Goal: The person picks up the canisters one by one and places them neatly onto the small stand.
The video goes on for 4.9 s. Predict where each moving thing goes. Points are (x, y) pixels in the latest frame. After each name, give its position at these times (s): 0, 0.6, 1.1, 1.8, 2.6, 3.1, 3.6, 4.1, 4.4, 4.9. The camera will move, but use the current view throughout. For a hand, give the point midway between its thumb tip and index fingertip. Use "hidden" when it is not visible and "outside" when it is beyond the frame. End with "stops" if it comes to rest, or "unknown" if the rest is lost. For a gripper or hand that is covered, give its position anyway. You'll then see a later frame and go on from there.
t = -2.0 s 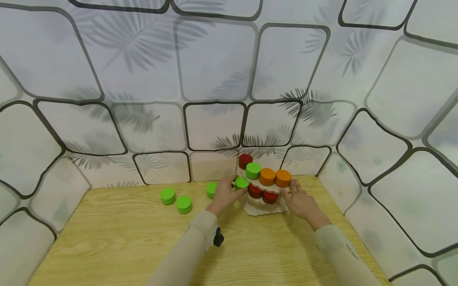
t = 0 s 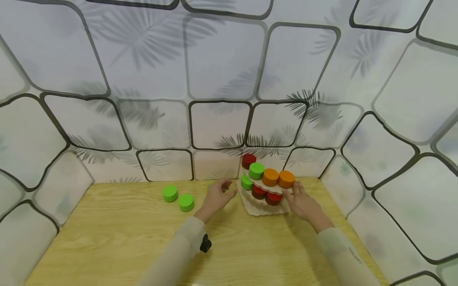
green-lidded canister: (186, 202) (186, 202) (186, 202) (186, 202) (185, 202) (187, 203) (188, 203) (207, 207) (218, 207) (237, 211)
left hand: (235, 186) (204, 191) (187, 194) (184, 199) (185, 200) (186, 200) (189, 202) (207, 205) (219, 206) (237, 210)

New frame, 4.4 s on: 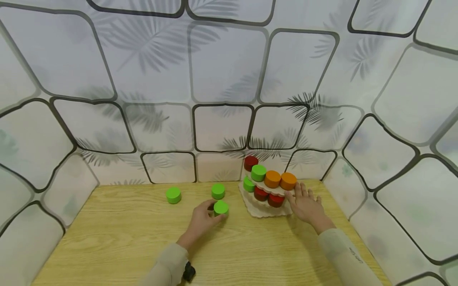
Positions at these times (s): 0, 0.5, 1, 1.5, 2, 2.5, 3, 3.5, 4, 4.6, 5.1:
green-lidded canister: (221, 208) (239, 212) (251, 212) (259, 212) (263, 211) stops
left hand: (222, 208) (239, 211) (252, 211) (259, 211) (263, 210) (263, 211) (263, 212) (263, 211) (240, 202) (209, 198) (191, 195)

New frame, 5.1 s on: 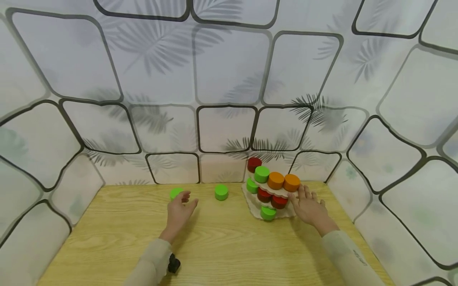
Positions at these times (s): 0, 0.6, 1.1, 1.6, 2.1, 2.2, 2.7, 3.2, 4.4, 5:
green-lidded canister: (176, 194) (176, 194) (176, 194) (177, 195) (176, 195) (177, 195) (189, 197) (204, 201) (238, 207) (245, 207)
left hand: (194, 196) (179, 197) (175, 195) (176, 193) (177, 194) (179, 195) (189, 197) (205, 200) (239, 207) (247, 207)

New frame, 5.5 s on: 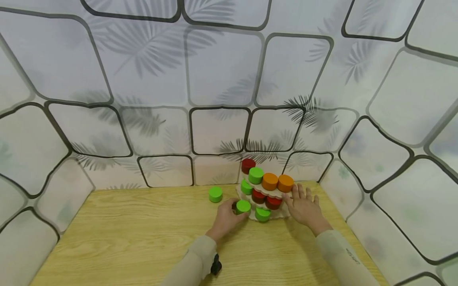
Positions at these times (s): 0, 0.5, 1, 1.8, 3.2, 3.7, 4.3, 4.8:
left hand: (245, 207) (246, 206) (248, 205) (249, 204) (237, 204) (215, 200) (214, 194) (215, 193)

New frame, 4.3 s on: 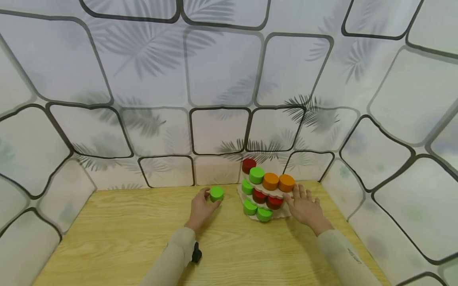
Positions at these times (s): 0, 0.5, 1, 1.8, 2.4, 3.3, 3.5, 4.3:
green-lidded canister: (216, 194) (216, 194) (217, 194) (230, 195) (236, 194) (241, 194) stops
left hand: (215, 194) (216, 193) (217, 195) (230, 196) (236, 194) stops

